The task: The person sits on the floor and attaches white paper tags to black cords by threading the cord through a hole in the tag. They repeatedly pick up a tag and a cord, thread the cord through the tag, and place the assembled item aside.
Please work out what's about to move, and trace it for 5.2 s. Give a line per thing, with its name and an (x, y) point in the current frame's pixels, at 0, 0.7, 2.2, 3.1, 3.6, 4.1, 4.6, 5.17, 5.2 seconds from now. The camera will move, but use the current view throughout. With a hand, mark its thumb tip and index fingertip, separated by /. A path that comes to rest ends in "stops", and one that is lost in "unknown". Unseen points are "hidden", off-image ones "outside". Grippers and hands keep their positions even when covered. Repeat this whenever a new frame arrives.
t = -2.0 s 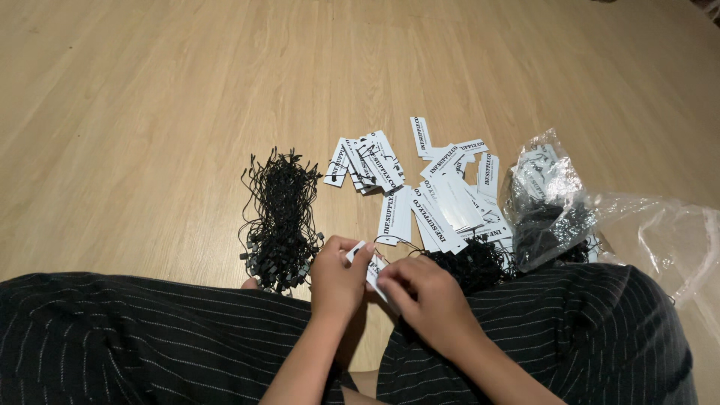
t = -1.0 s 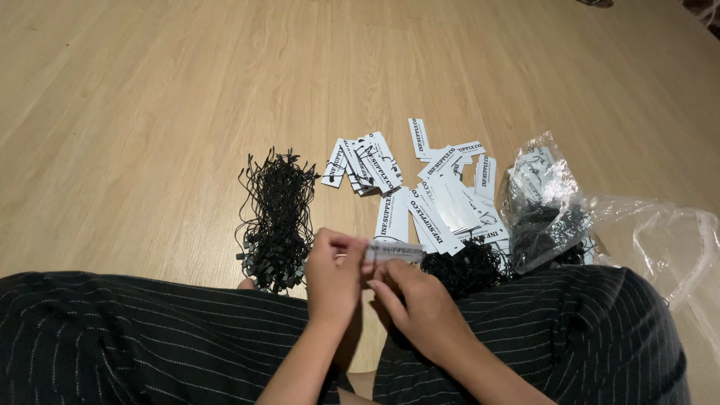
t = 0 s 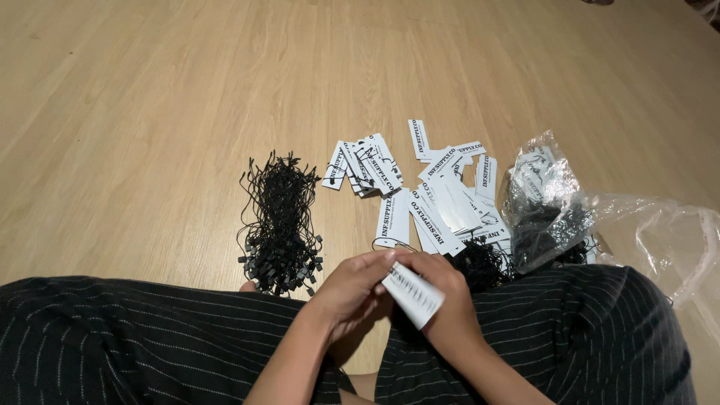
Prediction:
white printed paper tag: (412, 295) (410, 294) (401, 245) (401, 278) (401, 263) stops
black cord with plastic clasp: (379, 260) (391, 266) (383, 259) (404, 275) hidden hidden hidden hidden hidden
left hand: (395, 259)/(410, 255) (389, 269)/(396, 270) (378, 248)/(387, 254) (402, 252)/(417, 275) (393, 262)/(406, 284) (396, 268)/(403, 296) (397, 270)/(403, 295) (398, 271)/(398, 301) (398, 271)/(397, 302)
right hand: (394, 289)/(389, 260) (400, 264)/(399, 270) (390, 269)/(390, 265) (409, 262)/(407, 259) (401, 268)/(397, 265) (398, 273)/(400, 276) stops

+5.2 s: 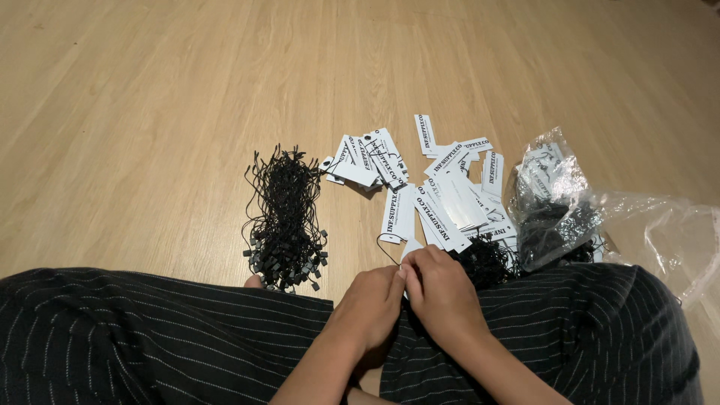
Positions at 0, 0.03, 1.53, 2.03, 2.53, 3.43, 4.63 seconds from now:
white printed paper tag: (407, 259) (407, 259) (394, 261) (397, 265) (395, 266) (398, 277) (394, 294)
left hand: (403, 268)/(402, 298) (403, 268)/(401, 299) (380, 277)/(371, 292) (383, 277)/(373, 296) (384, 276)/(372, 295) (385, 275)/(383, 301) (391, 280)/(388, 299)
right hand: (407, 268)/(408, 272) (407, 268)/(408, 271) (393, 282)/(394, 281) (395, 282)/(400, 282) (394, 282)/(399, 284) (394, 285)/(396, 286) (400, 285)/(401, 282)

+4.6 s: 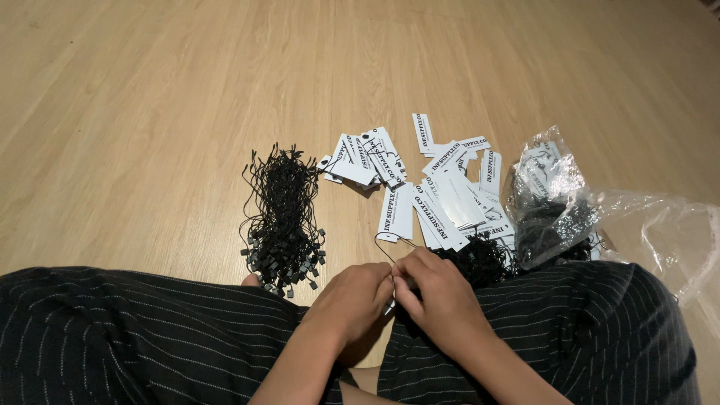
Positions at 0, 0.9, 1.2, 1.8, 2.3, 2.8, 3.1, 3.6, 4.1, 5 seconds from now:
white printed paper tag: (391, 292) (394, 281) (396, 276) (410, 260) (390, 161) (384, 183) (384, 158) (384, 138) stops
black cord with plastic clasp: hidden hidden hidden hidden (388, 154) (386, 166) (385, 145) (384, 129) stops
white printed paper tag: (393, 213) (393, 213) (393, 213) (393, 213) (393, 213) (393, 213) (393, 213) (397, 213) (368, 241) (398, 232)
left hand: (389, 279)/(385, 297) (386, 274)/(380, 297) (392, 281)/(386, 299) (399, 267)/(402, 276) (361, 221)/(349, 200) (369, 251)/(376, 248) (368, 255)/(375, 251) (366, 258)/(368, 250) (389, 242)/(394, 250) (312, 278)/(322, 256)
right hand: (397, 284)/(399, 281) (397, 279)/(390, 277) (396, 282)/(394, 283) (411, 258)/(406, 255) (429, 163)/(428, 146) (398, 213)/(391, 196) (402, 214)/(390, 204) (397, 249)/(397, 239) (379, 286)/(379, 273) (423, 245)/(426, 256)

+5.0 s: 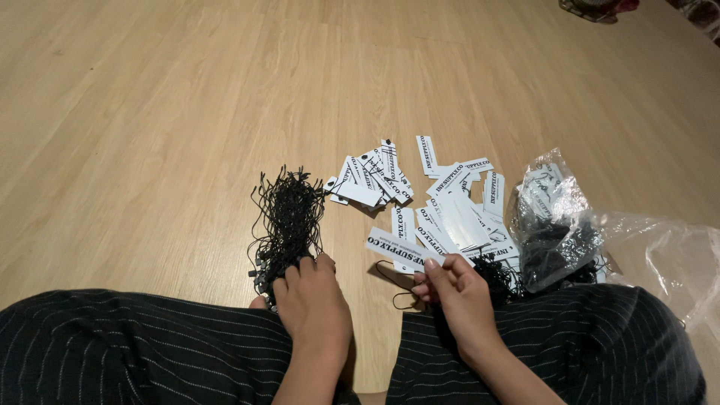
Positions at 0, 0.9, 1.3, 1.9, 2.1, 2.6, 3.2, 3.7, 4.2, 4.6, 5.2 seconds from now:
white printed paper tag: (403, 251) (431, 286) (401, 302) (412, 322) (410, 324) (401, 319) (355, 258) (398, 279) (398, 283) (400, 288) (406, 282)
black cord with plastic clasp: hidden (359, 257) (365, 274) (377, 281) (379, 284) (427, 275) (424, 262) (403, 282) (402, 282) (408, 277) (413, 286)
left hand: (318, 296)/(328, 273) (383, 270)/(389, 258) (409, 290)/(411, 295) (424, 310)/(423, 316) (423, 310)/(425, 318) (405, 305)/(409, 314) (368, 261)/(369, 264) (393, 282)/(399, 274) (390, 285)/(401, 275) (396, 287)/(412, 274) (404, 282)/(416, 257)
right hand: (428, 264)/(430, 275) (443, 263)/(439, 248) (408, 275)/(406, 274) (420, 270)/(405, 277) (408, 274)/(406, 292) (462, 254)/(452, 235) (437, 256)/(431, 248) (401, 281)/(399, 284) (403, 280)/(401, 293) (402, 282)/(411, 283) (414, 272)/(408, 269)

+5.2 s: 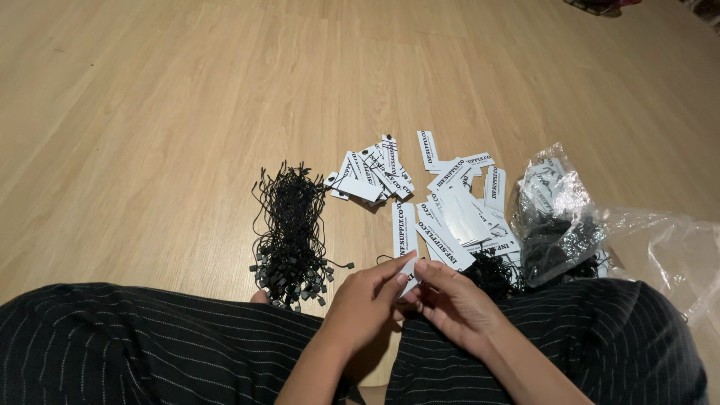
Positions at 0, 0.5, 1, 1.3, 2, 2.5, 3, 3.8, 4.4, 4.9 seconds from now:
white printed paper tag: (407, 277) (360, 250) (379, 264) (390, 273) (394, 306) (396, 310) (389, 268) (403, 268) (403, 249) (402, 263)
black cord with plastic clasp: (414, 281) (400, 267) (402, 277) (392, 281) (396, 270) (398, 270) (372, 269) (386, 275) (389, 264) (398, 278)
left hand: (405, 277)/(417, 252) (360, 248)/(373, 243) (406, 270)/(403, 268) (387, 260)/(394, 288) (374, 251)/(382, 285) (394, 273)/(388, 286) (362, 245)/(379, 258) (382, 264)/(370, 264) (378, 258)/(380, 248) (398, 264)/(412, 280)
right hand: (415, 268)/(410, 265) (426, 269)/(415, 259) (395, 288)/(385, 279) (392, 293)/(406, 297) (409, 267)/(402, 274) (410, 271)/(404, 272) (388, 299)/(384, 281) (396, 286)/(394, 275) (403, 272)/(399, 273) (399, 277)/(398, 281)

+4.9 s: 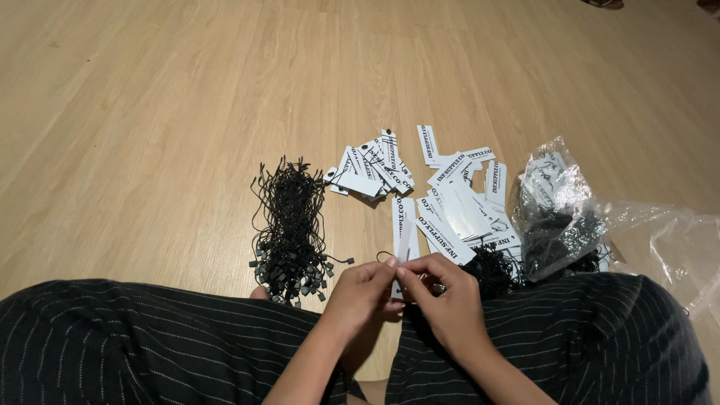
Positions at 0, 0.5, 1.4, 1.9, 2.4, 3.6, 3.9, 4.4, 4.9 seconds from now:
white printed paper tag: (403, 259) (400, 270) (391, 274) (396, 281) (396, 294) (399, 279) (398, 276) (400, 280) (402, 281)
black cord with plastic clasp: (398, 273) (393, 293) (388, 305) (386, 311) (394, 301) (394, 299) (398, 291) (397, 292) (402, 277)
left hand: (398, 259)/(412, 275) (391, 270)/(380, 292) (384, 279)/(375, 299) (379, 286)/(376, 305) (395, 273)/(392, 297) (386, 283)/(397, 296) (389, 276)/(389, 295) (391, 273)/(401, 288) (399, 275)/(389, 268)
right hand: (400, 272)/(399, 277) (394, 283)/(392, 276) (392, 291)/(396, 293) (390, 293)/(393, 295) (399, 283)/(396, 281) (396, 286)/(397, 287) (398, 283)/(395, 280) (398, 282)/(399, 282) (406, 273)/(405, 275)

